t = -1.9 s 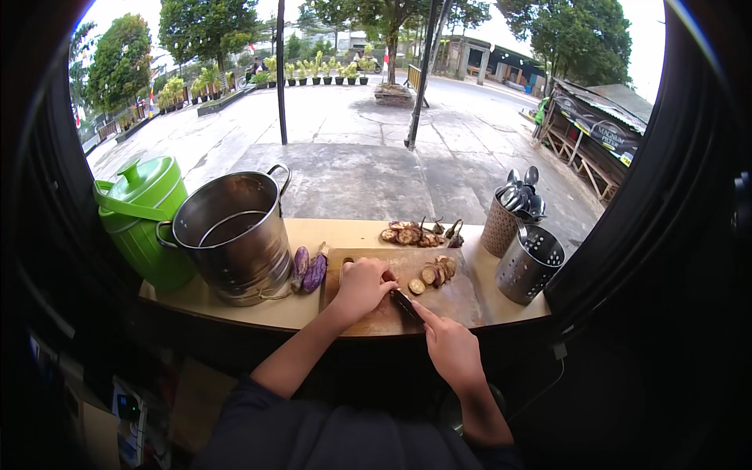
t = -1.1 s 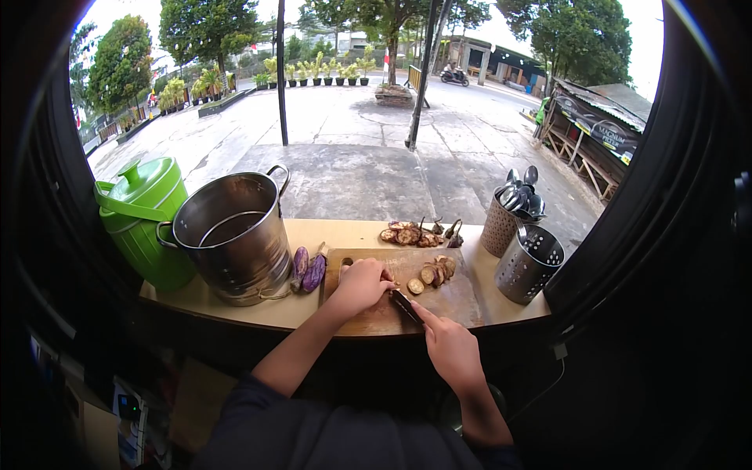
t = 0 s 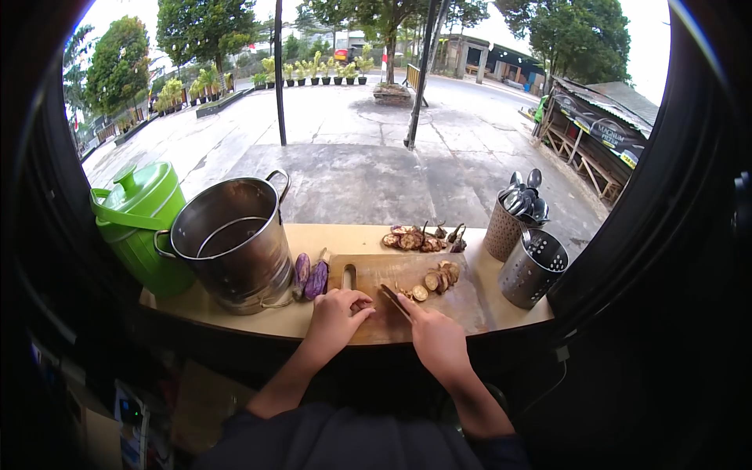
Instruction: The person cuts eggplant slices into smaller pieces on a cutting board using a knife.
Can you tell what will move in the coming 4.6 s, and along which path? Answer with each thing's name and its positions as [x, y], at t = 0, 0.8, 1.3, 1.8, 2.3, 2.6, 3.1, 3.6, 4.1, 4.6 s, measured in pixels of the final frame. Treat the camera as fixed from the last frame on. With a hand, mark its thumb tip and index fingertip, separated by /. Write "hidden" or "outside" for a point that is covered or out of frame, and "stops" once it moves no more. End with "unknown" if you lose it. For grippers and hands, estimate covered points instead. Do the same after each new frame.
black-handled kitchen knife: [399, 304] [390, 311] [389, 317] [382, 317] [384, 314] [389, 319] [387, 319] stops
right hand: [416, 322]/[403, 295] [409, 338]/[399, 311] [407, 345]/[396, 312] [406, 347]/[389, 308] [405, 343]/[390, 308] [409, 344]/[396, 314] [404, 347]/[396, 316] [399, 346]/[389, 312] stops

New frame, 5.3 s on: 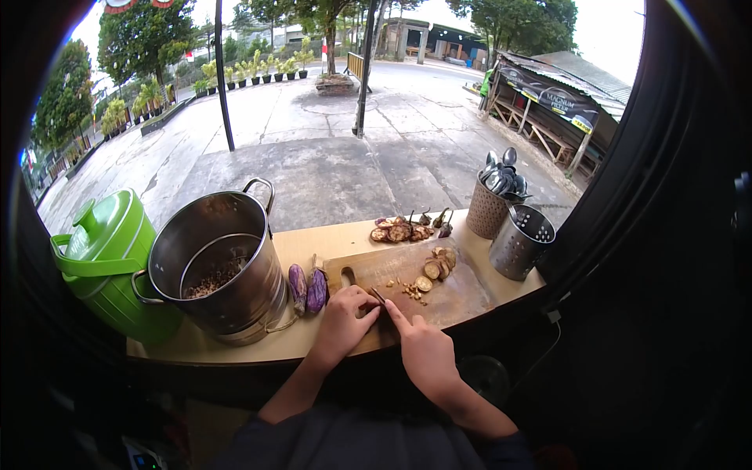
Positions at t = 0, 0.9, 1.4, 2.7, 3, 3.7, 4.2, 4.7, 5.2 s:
black-handled kitchen knife: [385, 307] [394, 316] [395, 318] [419, 311] [400, 318] [462, 298] [471, 298] [429, 316] [426, 281]
small bunch of eggplant strips: [369, 307] [373, 306] [375, 302] [389, 300] [389, 300] [408, 286] hidden hidden hidden
pile of diced eggplant: [410, 289] [410, 289] [410, 289] [410, 289] [410, 289] [410, 289] [410, 289] [410, 289] [418, 272]
left hand: [379, 310]/[375, 305] [376, 309]/[373, 305] [377, 309]/[373, 305] [407, 318]/[403, 279] [411, 330]/[404, 277] [399, 293]/[398, 286] [423, 285]/[418, 277] [410, 265]/[436, 248] [417, 265]/[428, 248]
right hand: [413, 336]/[390, 299] [418, 342]/[401, 310] [421, 343]/[402, 310] [441, 331]/[435, 316] [413, 322]/[419, 321] [472, 312]/[479, 316] [482, 311]/[485, 310] [446, 318]/[445, 314] [433, 287]/[433, 284]

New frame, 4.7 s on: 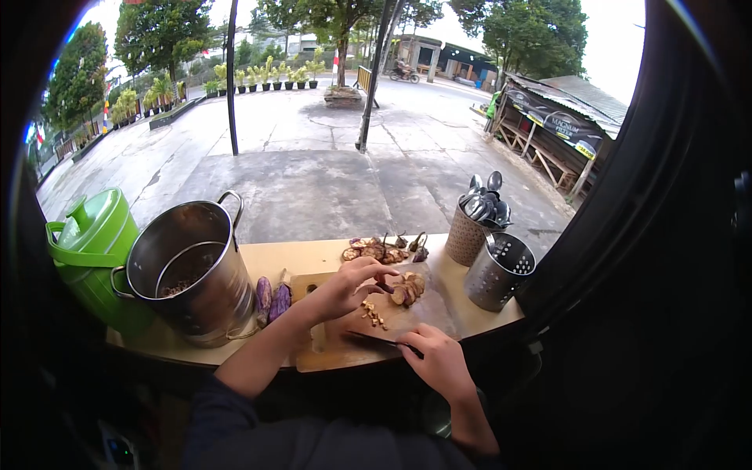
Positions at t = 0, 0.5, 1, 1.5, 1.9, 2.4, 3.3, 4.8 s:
black-handled kitchen knife: [385, 342] [389, 306] [385, 307] [431, 313] [404, 322] [396, 331] [377, 338] [380, 337]
pile of diced eggplant: [372, 315] [381, 297] stops
left hand: [371, 289]/[398, 274] [377, 290]/[388, 274] [378, 290]/[386, 277] [362, 311]/[375, 305] [358, 327]/[356, 306] [358, 325]/[359, 317] [366, 336]/[363, 327] [369, 339]/[363, 331]
right hand: [403, 346]/[402, 342] [396, 313]/[396, 310] [392, 316]/[392, 311] [433, 332]/[437, 327] [410, 342]/[419, 330] [403, 353]/[399, 321] [392, 365]/[385, 335] [393, 358]/[383, 331]

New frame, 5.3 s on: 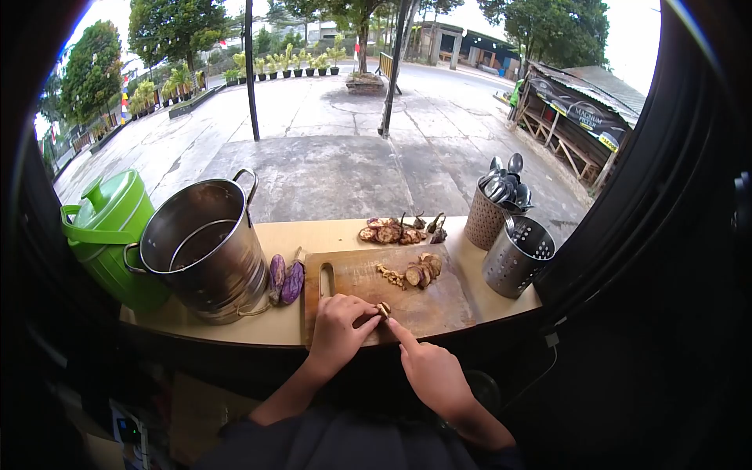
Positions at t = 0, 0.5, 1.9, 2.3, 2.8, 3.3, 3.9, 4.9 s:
black-handled kitchen knife: [389, 322] [377, 306] [403, 321] [392, 310] [393, 321] [390, 329] [378, 309] [394, 329]
left hand: [377, 318]/[372, 314] [376, 320]/[373, 315] [378, 316]/[370, 290] [380, 316]/[371, 301] [380, 318]/[371, 309] [375, 318]/[370, 312] [374, 319]/[371, 315] [376, 317]/[377, 298]
right hand: [403, 352]/[396, 321] [397, 334]/[387, 301] [399, 327]/[400, 306] [400, 334]/[391, 297] [406, 344]/[403, 318] [402, 357]/[397, 326] [394, 340]/[388, 314] [411, 357]/[403, 326]

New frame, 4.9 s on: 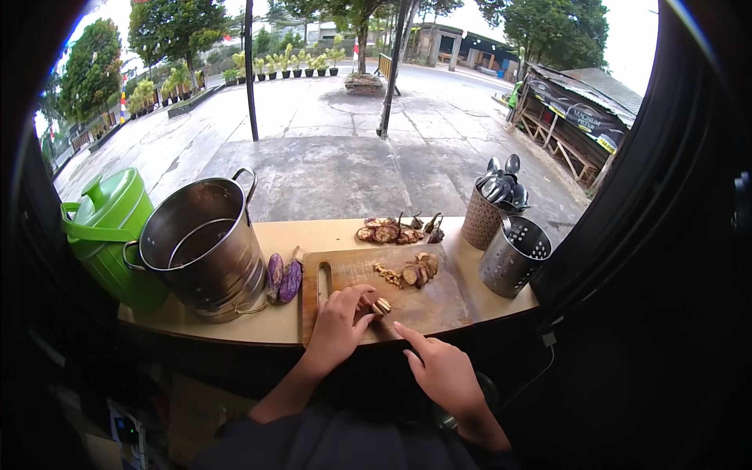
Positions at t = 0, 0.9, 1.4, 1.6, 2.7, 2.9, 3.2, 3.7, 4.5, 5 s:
black-handled kitchen knife: [391, 328] [387, 323] [378, 312] [392, 327] [393, 328] [389, 320] [376, 308] [385, 322] [419, 348] [396, 337]
round eggplant slice: [381, 307] [381, 307] [381, 306] [380, 306] [379, 306] [380, 305] [380, 304] [380, 306] [380, 308] [357, 315]
left hand: [373, 316]/[375, 297] [368, 314]/[361, 312] [371, 313]/[362, 310] [374, 311]/[368, 302] [368, 312]/[361, 309] [368, 311]/[361, 308] [367, 311]/[362, 308] [369, 311]/[360, 310] [376, 318]/[371, 310] [362, 322]/[355, 311]
right hand: [408, 355]/[400, 325] [398, 346]/[390, 319] [393, 337]/[386, 313] [405, 354]/[399, 327] [405, 353]/[399, 326] [399, 346]/[392, 319] [389, 330]/[383, 306] [399, 344]/[393, 320] [428, 370]/[427, 343] [407, 359]/[402, 332]

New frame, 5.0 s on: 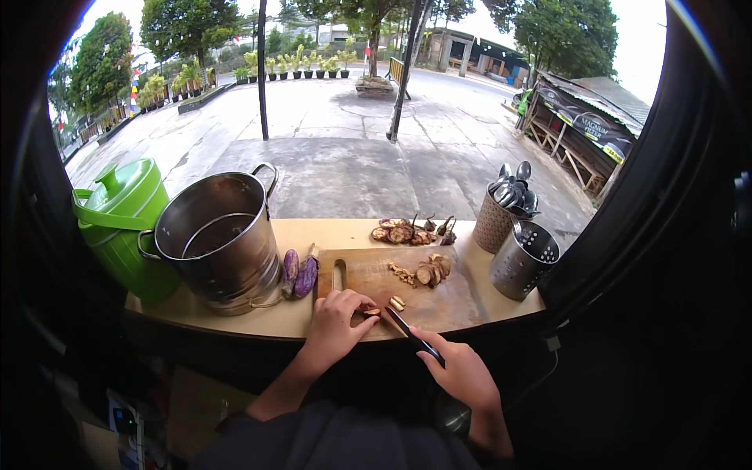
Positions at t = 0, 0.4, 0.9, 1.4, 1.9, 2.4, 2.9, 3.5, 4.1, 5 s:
black-handled kitchen knife: [410, 334] [388, 327] [390, 322] [379, 325] [374, 312] [383, 325] [377, 326] [371, 309] stops
round eggplant slice: [371, 311] [368, 313] [363, 301] [361, 304] stops
left hand: [376, 319]/[369, 308] [373, 319]/[370, 308] [367, 309]/[366, 297] [366, 307]/[364, 301] stops
right hand: [420, 356]/[416, 329] [397, 356]/[396, 329] [391, 347]/[394, 320] [383, 352]/[385, 326] [378, 332]/[379, 309] [386, 344]/[388, 316] [383, 351]/[384, 323] [374, 330]/[376, 306] unknown

